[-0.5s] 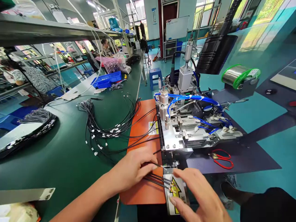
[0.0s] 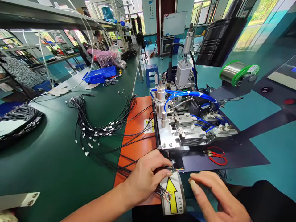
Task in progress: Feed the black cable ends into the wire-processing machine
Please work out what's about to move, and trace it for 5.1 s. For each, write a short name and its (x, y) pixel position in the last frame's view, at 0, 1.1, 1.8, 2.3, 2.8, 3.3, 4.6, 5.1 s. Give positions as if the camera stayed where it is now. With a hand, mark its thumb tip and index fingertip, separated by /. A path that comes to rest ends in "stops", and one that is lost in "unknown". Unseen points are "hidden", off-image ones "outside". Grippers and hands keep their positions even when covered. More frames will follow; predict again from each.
left hand: (170, 171)/(174, 172) (167, 173)/(170, 177) (167, 173)/(170, 177) (167, 174)/(170, 178) (168, 176)/(168, 182) (167, 174)/(170, 178) stops
right hand: (195, 185)/(193, 177) (184, 177)/(178, 166) (182, 173)/(182, 170) (174, 166)/(173, 170) (177, 168)/(178, 177) (181, 165)/(178, 163) (185, 173)/(182, 168) (181, 173)/(179, 175)

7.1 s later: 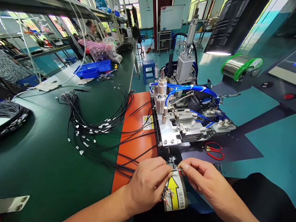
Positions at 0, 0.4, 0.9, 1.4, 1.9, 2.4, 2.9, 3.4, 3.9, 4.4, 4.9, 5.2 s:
black cable with stripped end: (117, 165) (117, 165) (117, 165) (118, 163) (119, 156) stops
left hand: (170, 174)/(174, 176) (169, 174)/(173, 176) (169, 172)/(173, 175) (165, 168)/(173, 165) (160, 162)/(169, 160) (160, 161)/(169, 161) (160, 161)/(169, 160) (160, 163)/(168, 162) (163, 164)/(169, 161) stops
right hand: (181, 162)/(182, 177) (180, 164)/(182, 177) (181, 164)/(181, 175) (179, 157)/(180, 168) (178, 154)/(177, 163) (178, 154)/(177, 162) (178, 154)/(177, 163) (177, 154)/(178, 164) (177, 153)/(178, 163) (178, 155)/(177, 163) (176, 161)/(173, 165) (178, 161)/(176, 163)

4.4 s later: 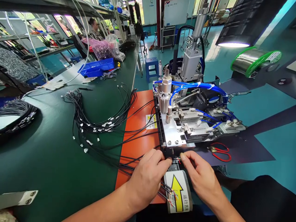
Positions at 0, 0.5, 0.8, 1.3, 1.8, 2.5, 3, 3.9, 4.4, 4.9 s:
black cable with stripped end: (121, 157) (120, 157) (119, 157) (119, 157) (118, 157) (117, 158) (115, 159) (116, 158) stops
left hand: (167, 165)/(173, 162) (167, 165)/(173, 162) (167, 166)/(173, 163) (166, 165)/(173, 163) (166, 166)/(173, 163) (166, 165)/(173, 163) (165, 165)/(173, 163) (166, 165)/(172, 162) (164, 164)/(168, 164) (155, 171)/(160, 174)
right hand: (182, 156)/(182, 164) (180, 162)/(177, 166) (182, 162)/(180, 164) (183, 161)/(183, 165) (182, 158)/(181, 162) (188, 155)/(186, 157) (182, 157)/(181, 161) (181, 156)/(180, 160) (181, 152)/(181, 164) (171, 196)/(168, 187)

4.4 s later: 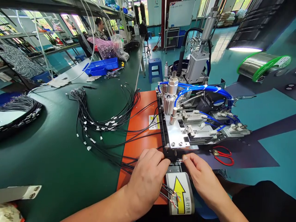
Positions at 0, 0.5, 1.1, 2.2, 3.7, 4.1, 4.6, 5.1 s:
black cable with stripped end: hidden hidden (163, 187) (135, 157) stops
left hand: (167, 165)/(170, 165) (157, 172)/(162, 175) (157, 182)/(156, 188) (180, 172)/(179, 176) (179, 175)/(178, 181) (181, 174)/(178, 179) (181, 174)/(178, 179) (180, 173)/(180, 175)
right hand: (183, 154)/(182, 166) (173, 197)/(170, 189) (176, 198)/(172, 193) (196, 175)/(190, 169) (188, 162)/(191, 177) (198, 165)/(196, 174) (191, 166)/(192, 178) (189, 164)/(190, 176)

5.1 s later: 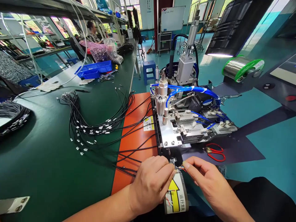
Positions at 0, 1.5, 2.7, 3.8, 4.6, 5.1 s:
black cable with stripped end: (129, 158) (123, 163) (123, 162) stops
left hand: (173, 172)/(174, 174) (164, 170)/(170, 165) (163, 170)/(169, 167) (163, 167)/(169, 163) (160, 164)/(169, 163) (161, 164)/(169, 163)
right hand: (182, 162)/(184, 174) (179, 165)/(175, 165) (182, 164)/(180, 166) (178, 159)/(179, 168) (178, 157)/(177, 162) (178, 157)/(178, 162)

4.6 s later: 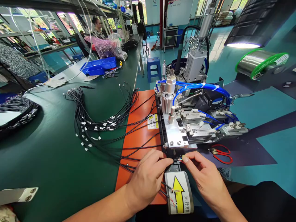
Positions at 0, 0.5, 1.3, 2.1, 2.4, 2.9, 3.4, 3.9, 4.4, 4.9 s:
left hand: (165, 164)/(174, 163) (165, 163)/(174, 163) (166, 163)/(174, 163) (167, 164)/(174, 164) (167, 165)/(174, 164) (167, 165)/(174, 165) (167, 165)/(173, 164) (167, 166)/(173, 165) (165, 164)/(169, 165) (159, 162)/(167, 161)
right hand: (184, 157)/(182, 162) (183, 157)/(182, 162) (184, 159)/(182, 159) (183, 157)/(182, 163) (183, 158)/(182, 163) (185, 162)/(183, 168) (187, 161)/(181, 154) (185, 160)/(181, 161) (185, 156)/(183, 161) (178, 192)/(175, 190)

